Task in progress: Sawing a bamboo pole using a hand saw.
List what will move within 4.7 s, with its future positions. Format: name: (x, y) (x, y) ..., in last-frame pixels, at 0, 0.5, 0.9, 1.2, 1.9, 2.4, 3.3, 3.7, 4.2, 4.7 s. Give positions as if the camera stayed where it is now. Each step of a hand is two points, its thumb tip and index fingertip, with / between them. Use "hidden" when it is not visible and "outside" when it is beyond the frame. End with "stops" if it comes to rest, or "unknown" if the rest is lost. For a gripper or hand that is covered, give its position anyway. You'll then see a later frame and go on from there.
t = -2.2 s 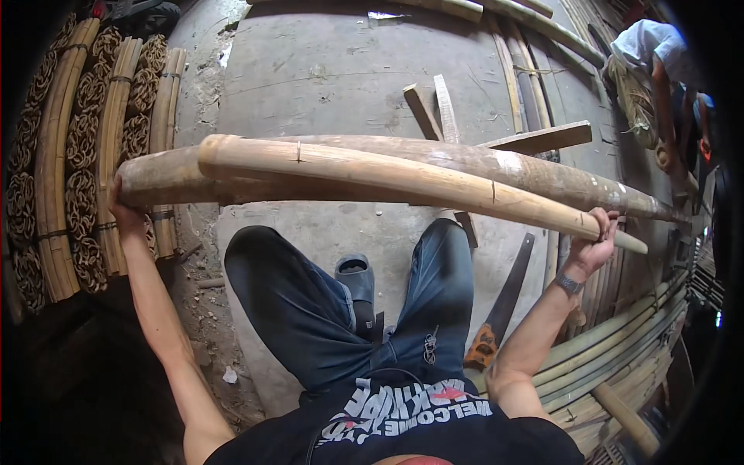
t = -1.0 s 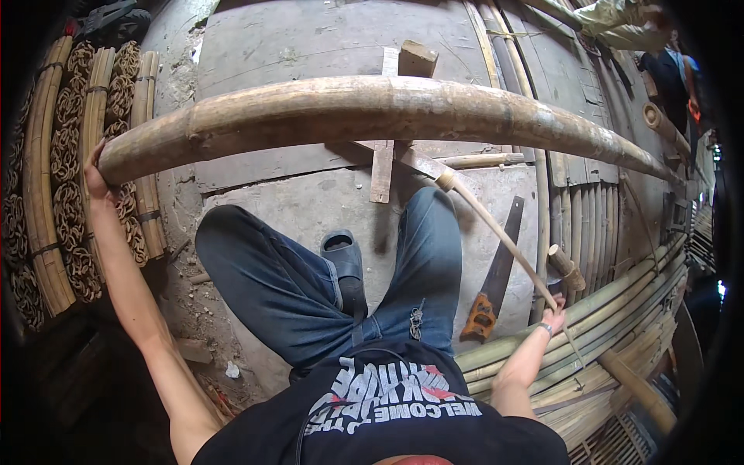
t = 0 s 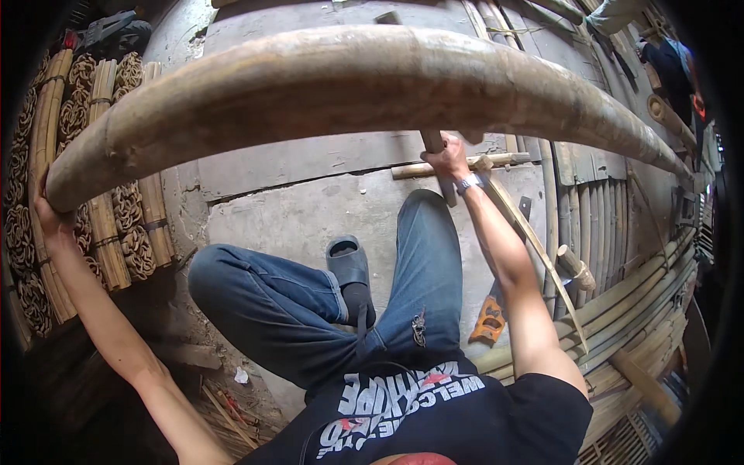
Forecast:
long thick bamboo pole: (448, 79) (483, 117) (473, 119) (473, 131) (474, 125) (465, 127) (506, 132) (497, 119) (476, 117) (476, 117)
thin split bamboo strip: (539, 250) (539, 250) (539, 250) (539, 250) (539, 250) (539, 250) (539, 250) (539, 250) (539, 250) (574, 281)
X-shaped wooden stand: (432, 137) (457, 146) (465, 145) (466, 149) (479, 135) (479, 127) stops
left hand: (50, 179)/(59, 161) (92, 159)/(107, 148) (127, 149)/(138, 144) (142, 153)/(155, 151) (139, 147)/(150, 143) (118, 161)/(128, 156) (123, 158)/(114, 170) (165, 175)/(146, 163) (145, 223)/(132, 209) (248, 182)/(244, 152)
right hand: (425, 151)/(433, 139) (441, 161)/(453, 148) (447, 180)/(459, 168) (445, 181)/(457, 164) (453, 175)/(461, 169) (603, 148)/(592, 147) (561, 127)/(547, 124) (467, 259)/(488, 241) (525, 275)/(550, 269) (577, 288)/(580, 285)

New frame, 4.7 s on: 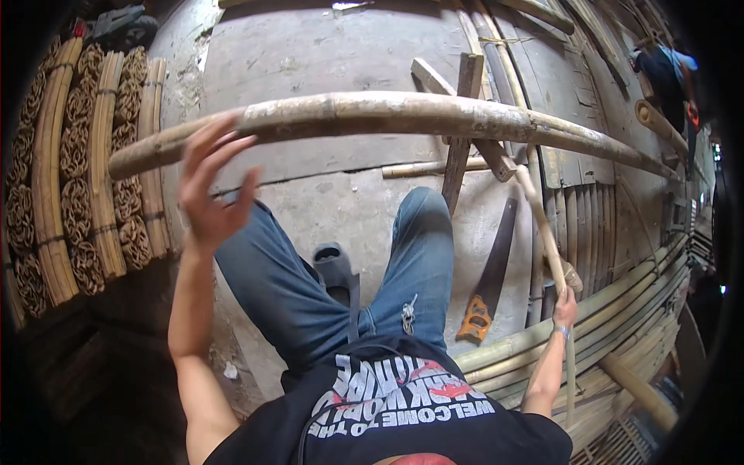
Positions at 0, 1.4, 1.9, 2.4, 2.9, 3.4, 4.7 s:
long thick bamboo pole: (442, 115) (442, 115) (442, 115) (442, 115) (442, 115) (442, 115) (457, 122)
thin split bamboo strip: (558, 273) (275, 102) (272, 109) (352, 99) (375, 101) (381, 98) (366, 105)
left hand: (251, 162)/(250, 135) (156, 141)/(153, 121) (165, 152)/(152, 133) (177, 146)/(158, 124) (313, 143)/(325, 87) (304, 128)/(325, 87) (253, 140)/(266, 99)
right hand: (565, 287)/(568, 284) (326, 109)/(299, 94) (318, 117)/(295, 107) (318, 121)/(303, 114) (435, 135)/(436, 118) (473, 229)/(503, 225) (446, 173)/(458, 172)

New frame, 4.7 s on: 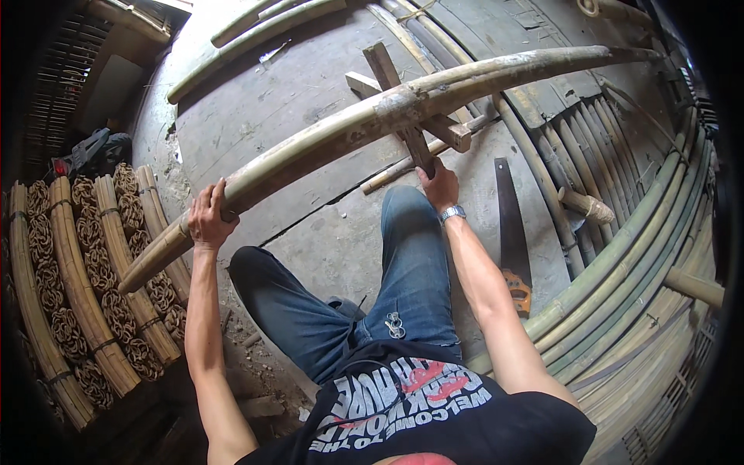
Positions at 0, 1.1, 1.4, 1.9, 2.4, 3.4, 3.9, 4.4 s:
thin split bamboo strip: (320, 135) (323, 125) (303, 136) (267, 156) (249, 169) (282, 150) (325, 125) (342, 118)
hand saw with orange handle: (513, 239) (511, 238) (512, 239) (499, 240) (482, 234) (482, 234) (482, 234) (512, 234)
left hand: (230, 211)/(222, 175) (293, 173)/(293, 125) (296, 167)/(310, 120) (322, 166)/(313, 117) (168, 224)/(165, 255) (163, 213)/(148, 255) (336, 157)/(316, 106) (338, 157)/(331, 118)
right hand: (418, 163)/(431, 156) (500, 309)/(516, 282) (506, 306)/(510, 289) (475, 259)/(481, 240) (324, 140)/(309, 126) (314, 147)/(306, 135) (462, 173)/(466, 149) (493, 298)/(499, 283)

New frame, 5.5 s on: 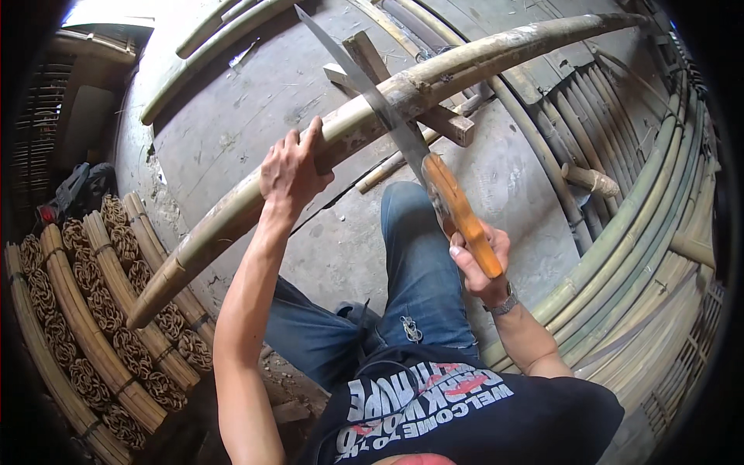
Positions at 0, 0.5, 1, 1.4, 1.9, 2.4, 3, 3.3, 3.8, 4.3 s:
long thick bamboo pole: (401, 102) (390, 108) (390, 112) (397, 110) (399, 98) (402, 99) (401, 96) (393, 100) (381, 108) (393, 103)
thin split bamboo strip: (331, 123) (322, 130) (298, 148) (305, 142) (304, 136) (303, 139) (304, 138) (298, 138) (295, 144) (304, 136)
hand saw with orange handle: (409, 142) (402, 155) (435, 176) (441, 194) (430, 173) (419, 167) (434, 143) (455, 169) (446, 162) (439, 178)
left hand: (323, 172)/(317, 117) (319, 170)/(313, 119) (319, 165)/(308, 127) (319, 165)/(308, 130) (315, 156)/(305, 129) (318, 153)/(309, 132) (320, 158)/(317, 121) (323, 159)/(324, 101) (337, 140)/(326, 119) (346, 149)/(327, 104)
right hand: (457, 244)/(461, 243) (447, 252)/(457, 251) (482, 270)/(484, 273) (475, 292)/(482, 297) (470, 275)/(477, 279) (448, 273)/(454, 276) (486, 247)/(488, 232) (500, 285)/(511, 284) (495, 272)/(505, 270) (483, 296)/(492, 295)

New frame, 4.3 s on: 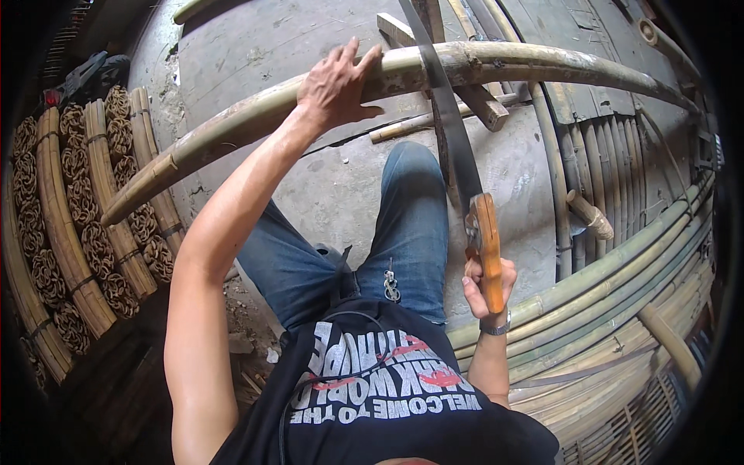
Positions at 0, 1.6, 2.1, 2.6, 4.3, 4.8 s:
hand saw with orange handle: (460, 151) (448, 91) (452, 138) (463, 174) (474, 187) (463, 180)
left hand: (379, 94)/(377, 45) (362, 92)/(362, 63) (364, 95)/(365, 59) stops
right hand: (467, 277)/(476, 279) (457, 199)/(467, 203) (460, 251)/(471, 256) (454, 289)/(461, 296) (468, 283)/(471, 285) (458, 286)/(463, 276)

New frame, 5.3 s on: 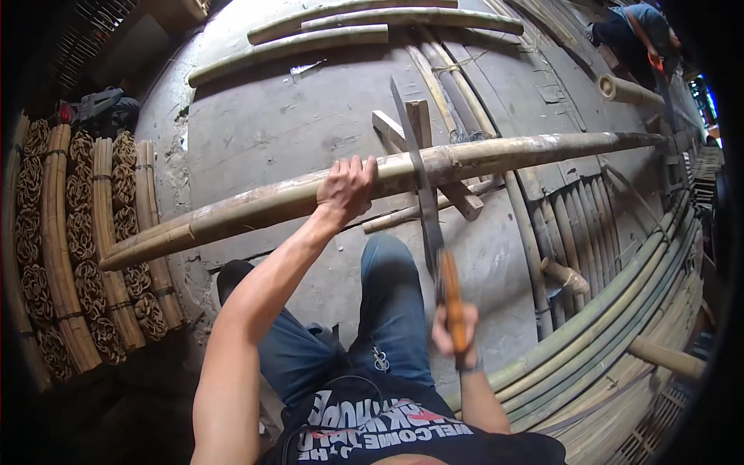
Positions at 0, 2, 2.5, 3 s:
hand saw with orange handle: (431, 221) (430, 219) (443, 259) (446, 244)
right hand: (432, 314)/(436, 311) (436, 314)/(447, 317) (462, 338)/(460, 335) (456, 333)/(462, 329)

